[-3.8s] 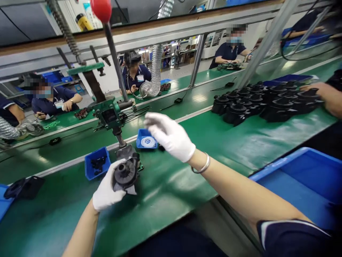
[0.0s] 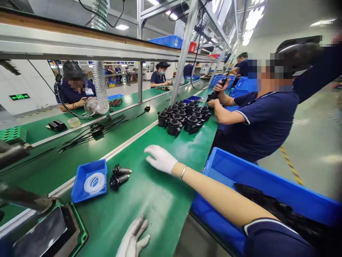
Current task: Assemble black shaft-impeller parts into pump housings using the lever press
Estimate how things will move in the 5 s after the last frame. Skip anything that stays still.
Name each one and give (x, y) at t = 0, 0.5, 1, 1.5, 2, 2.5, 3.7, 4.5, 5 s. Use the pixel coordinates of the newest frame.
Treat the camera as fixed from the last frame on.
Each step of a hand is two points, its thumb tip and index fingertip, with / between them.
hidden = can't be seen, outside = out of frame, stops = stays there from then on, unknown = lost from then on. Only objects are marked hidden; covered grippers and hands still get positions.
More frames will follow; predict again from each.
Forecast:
black shaft-impeller part: (119, 181) (119, 185) (108, 209) (88, 253) (86, 254) outside outside outside outside
black shaft-impeller part: (121, 171) (121, 171) (121, 171) (121, 180) (122, 166) (124, 168) (119, 176) stops
left hand: (135, 229)/(143, 218) (134, 239)/(141, 221) (117, 245)/(119, 222) outside outside outside outside outside outside
right hand: (149, 157)/(146, 152) (119, 186)/(122, 182) unknown

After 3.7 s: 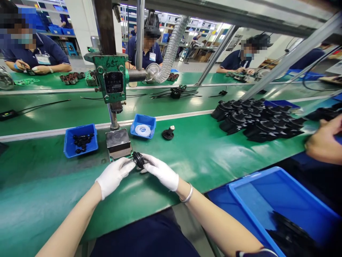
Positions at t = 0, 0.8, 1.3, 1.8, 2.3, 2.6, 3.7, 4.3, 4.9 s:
black shaft-impeller part: (137, 161) (133, 155) (133, 155) (134, 156) (134, 155) (139, 158) (144, 164) (143, 166) (139, 173)
left hand: (137, 162)/(135, 166) (134, 155)/(130, 163) (134, 154)/(127, 163) (132, 155)/(130, 163) (131, 153)/(132, 165) (141, 161)/(138, 167) (144, 167)/(141, 172) (139, 167)/(133, 176) (137, 175)/(134, 181)
right hand: (144, 165)/(137, 154) (145, 162)/(140, 152) (149, 160)/(143, 150) (146, 159)/(142, 149) (145, 159)/(140, 149) (148, 162)/(142, 148) (150, 165)/(143, 152) (152, 170)/(145, 156) (148, 179)/(142, 170)

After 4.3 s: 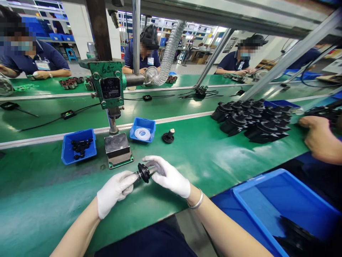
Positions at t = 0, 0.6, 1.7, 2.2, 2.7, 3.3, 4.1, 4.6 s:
black shaft-impeller part: (142, 173) (138, 180) (130, 163) (132, 156) (143, 145) (146, 143) (140, 140) (141, 147)
small black rubber cap: hidden hidden hidden (83, 142) (119, 163) (180, 200) hidden hidden
left hand: (139, 174)/(133, 183) (136, 182)/(133, 189) (80, 154)/(77, 162) (85, 149)/(81, 150) (145, 160)/(143, 157) (146, 163)/(143, 166) (139, 203)/(146, 196) (82, 243)/(89, 232)
right hand: (151, 177)/(145, 161) (147, 187)/(141, 177) (138, 170)/(137, 162) (139, 161)/(139, 153) (148, 152)/(152, 143) (146, 148)/(151, 141) (140, 144)/(146, 139) (144, 151)/(144, 146)

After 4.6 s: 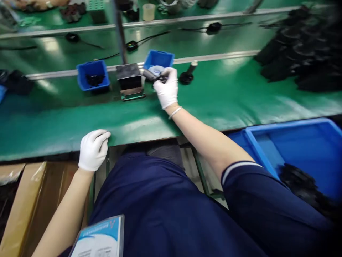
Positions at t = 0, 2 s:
black shaft-impeller part: (156, 77) (123, 118)
cardboard box of housings: (35, 207) outside
left hand: (106, 140)/(110, 135) (72, 192)/(68, 185)
right hand: (158, 83)/(160, 75) (129, 118)/(126, 110)

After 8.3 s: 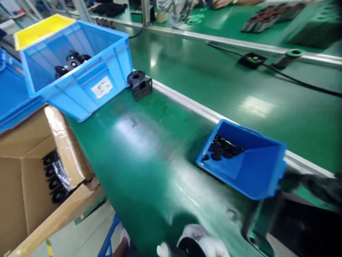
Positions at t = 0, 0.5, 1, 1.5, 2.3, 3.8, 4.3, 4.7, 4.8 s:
small black rubber cap: hidden hidden hidden (228, 235) (216, 224) hidden hidden hidden hidden

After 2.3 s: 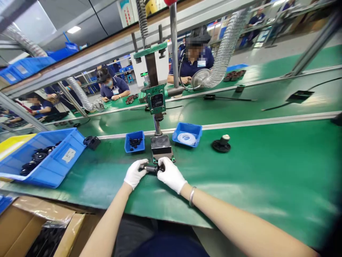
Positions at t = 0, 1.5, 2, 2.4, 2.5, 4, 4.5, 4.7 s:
black shaft-impeller part: (155, 169) hidden hidden (145, 170) (149, 171) (158, 161) (159, 165) (159, 164)
empty black pump housing: (92, 142) (92, 142) (92, 142) (92, 142) (92, 142) (93, 142) (124, 172) (131, 177)
small black rubber cap: (142, 167) hidden hidden hidden hidden (147, 160) stops

